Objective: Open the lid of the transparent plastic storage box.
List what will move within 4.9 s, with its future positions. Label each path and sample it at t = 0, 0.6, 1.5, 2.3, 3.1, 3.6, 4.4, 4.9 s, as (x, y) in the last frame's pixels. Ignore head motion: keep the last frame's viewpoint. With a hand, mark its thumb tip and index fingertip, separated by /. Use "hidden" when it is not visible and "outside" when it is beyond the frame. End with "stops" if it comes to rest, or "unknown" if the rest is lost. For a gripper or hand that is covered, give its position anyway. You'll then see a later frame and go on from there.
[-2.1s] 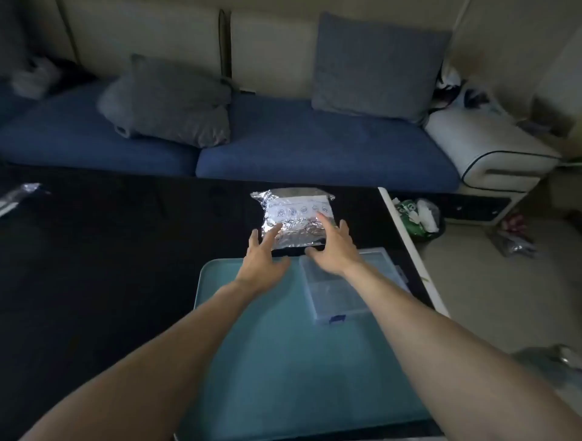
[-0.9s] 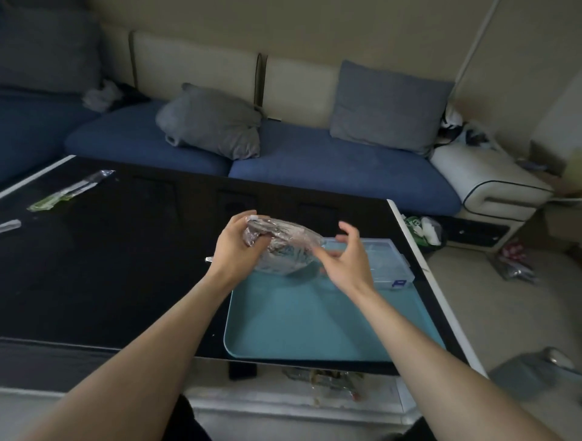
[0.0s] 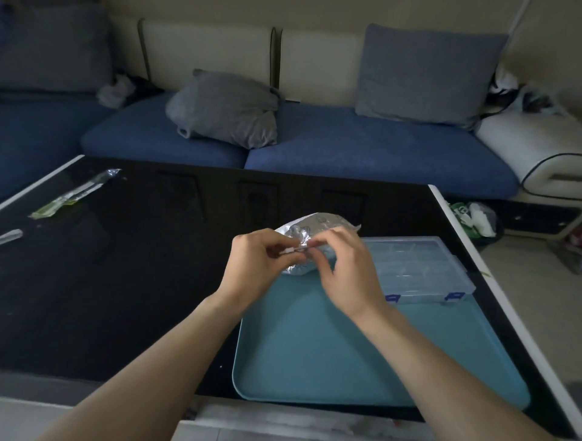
silver foil packaging bag: (311, 236) (305, 235) (296, 242) (295, 253) (257, 248) (269, 253) stops
left hand: (306, 256)/(300, 243) (298, 246)/(294, 238) (275, 250)/(273, 251) (277, 258)/(283, 225) (285, 248)/(278, 214) (298, 257)/(290, 225) (349, 259)/(348, 239) (393, 286)/(392, 259)
right hand: (311, 248)/(311, 245) (301, 242)/(301, 240) (315, 245)/(315, 244) (298, 267)/(329, 228) (310, 269)/(307, 252) (304, 285)/(295, 271) (368, 275)/(365, 273) (456, 293)/(449, 280)

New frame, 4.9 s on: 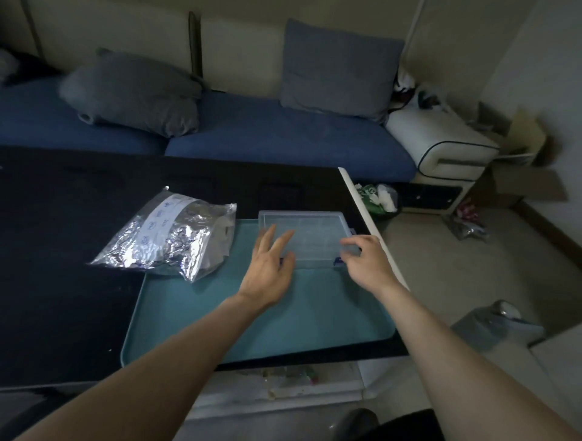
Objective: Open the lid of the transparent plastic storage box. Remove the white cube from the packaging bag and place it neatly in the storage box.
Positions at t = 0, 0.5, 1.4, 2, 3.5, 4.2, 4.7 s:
left hand: (289, 251)/(290, 229) (270, 256)/(289, 245) (287, 264)/(267, 220) (271, 265)/(255, 214) (287, 277)/(263, 233) (189, 234)/(191, 220) (179, 216)/(181, 219)
right hand: (346, 253)/(342, 244) (345, 260)/(336, 238) (334, 269)/(333, 236) (329, 274)/(336, 244) (300, 213)/(306, 203) (214, 259)/(221, 230) (193, 249)/(195, 233)

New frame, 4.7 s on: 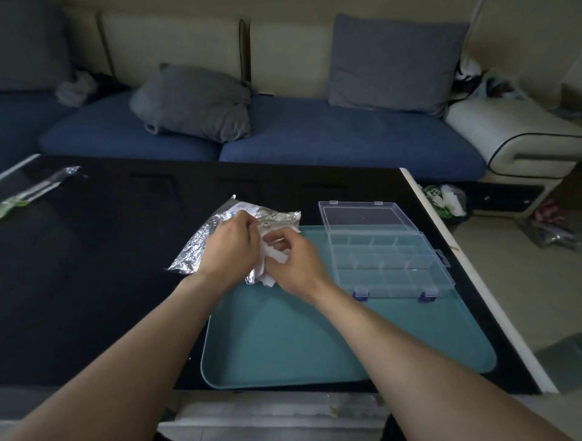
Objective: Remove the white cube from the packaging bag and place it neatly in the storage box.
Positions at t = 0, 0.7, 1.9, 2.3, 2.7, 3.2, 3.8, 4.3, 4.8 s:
stack of white square pads: (272, 256) (282, 252) (331, 263) (334, 270) (336, 263) (332, 249) (331, 260) stops
left hand: (250, 224)/(251, 227) (264, 232)/(264, 233) (327, 273)/(335, 267) (333, 267)/(334, 266) (333, 264)/(340, 267) (340, 234)/(353, 246) (342, 252)/(336, 253) (332, 238)/(347, 253) (335, 245)/(337, 260)
right hand: (263, 258)/(265, 241) (277, 247)/(284, 241) (340, 262)/(341, 234) (344, 293)/(348, 238) (348, 279)/(356, 256) (346, 254)/(355, 232) (348, 262)/(352, 239) (341, 256)/(347, 243) (341, 258)/(346, 250)

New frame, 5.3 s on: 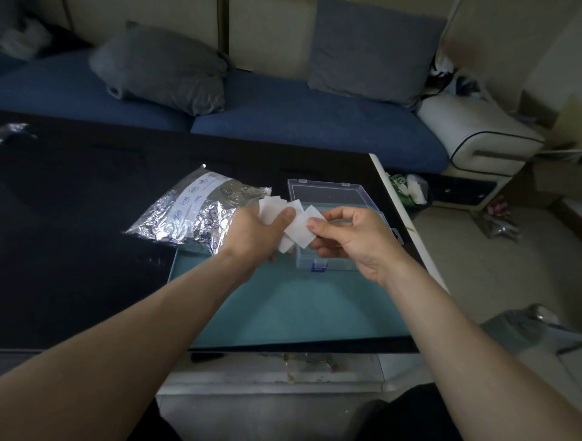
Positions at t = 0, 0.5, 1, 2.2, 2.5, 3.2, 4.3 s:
stack of white square pads: (291, 224) (295, 228) (299, 237) (300, 238) (300, 258) (297, 233) (287, 244)
left hand: (290, 207)/(281, 213) (296, 211)/(285, 217) (295, 218)/(290, 234) (304, 204)/(330, 244) (301, 213)/(311, 283) (284, 198)/(320, 244) (319, 242)/(317, 226)
right hand: (306, 226)/(313, 223) (312, 232)/(317, 221) (308, 247)/(320, 241) (310, 231)/(308, 227) (307, 252)/(304, 236) (310, 229)/(312, 223) (278, 275)/(275, 215)

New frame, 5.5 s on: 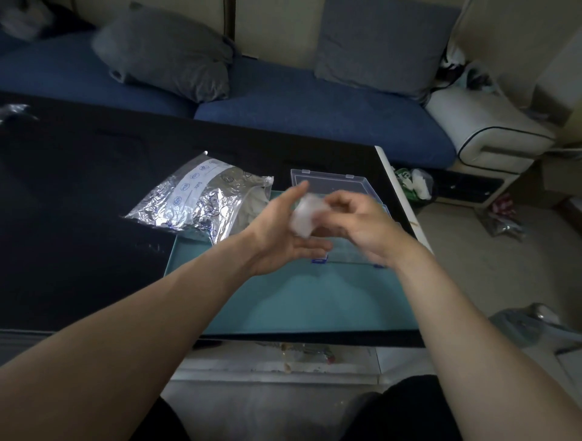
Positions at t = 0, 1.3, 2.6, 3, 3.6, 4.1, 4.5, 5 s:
stack of white square pads: hidden hidden (305, 188) (296, 210) (289, 205) (288, 202) (290, 202) (280, 198)
left hand: (313, 188)/(333, 217) (275, 185)/(277, 183) (260, 175)/(257, 159) (318, 209)/(317, 213) (309, 204)/(319, 199) (302, 201)/(318, 202) (305, 200)/(318, 210) (292, 197)/(303, 204)
right hand: (313, 217)/(316, 209) (320, 189)/(313, 197) (303, 195)/(305, 194) (295, 224)/(297, 210) (283, 234)/(294, 187) (300, 225)/(294, 182) (307, 201)/(305, 198) (335, 182)/(335, 183)

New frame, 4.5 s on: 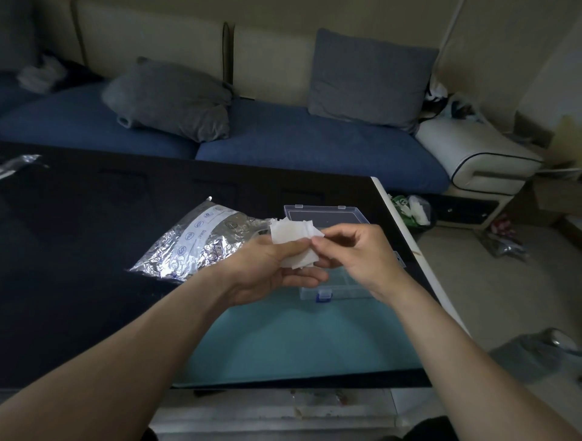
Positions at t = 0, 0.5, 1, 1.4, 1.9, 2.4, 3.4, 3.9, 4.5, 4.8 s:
stack of white square pads: (296, 242) (285, 238) (293, 246) (299, 256) (294, 251) (294, 253) (297, 256) (308, 254) (298, 269) (296, 268)
left hand: (310, 241)/(323, 249) (297, 236)/(308, 243) (306, 230)/(322, 248) (320, 244)/(328, 264) (322, 245)/(334, 246) (332, 257)/(327, 254) (332, 252)/(330, 283) (336, 255)/(343, 296) (319, 226)/(333, 249) (322, 225)/(336, 249)
right hand: (312, 241)/(310, 238) (337, 221)/(337, 221) (311, 238)/(311, 238) (314, 245)/(311, 239) (292, 274)/(293, 235) (288, 293)/(293, 224) (295, 290)/(295, 227) (290, 287)/(296, 236) (285, 299)/(290, 248) (280, 299)/(292, 246)

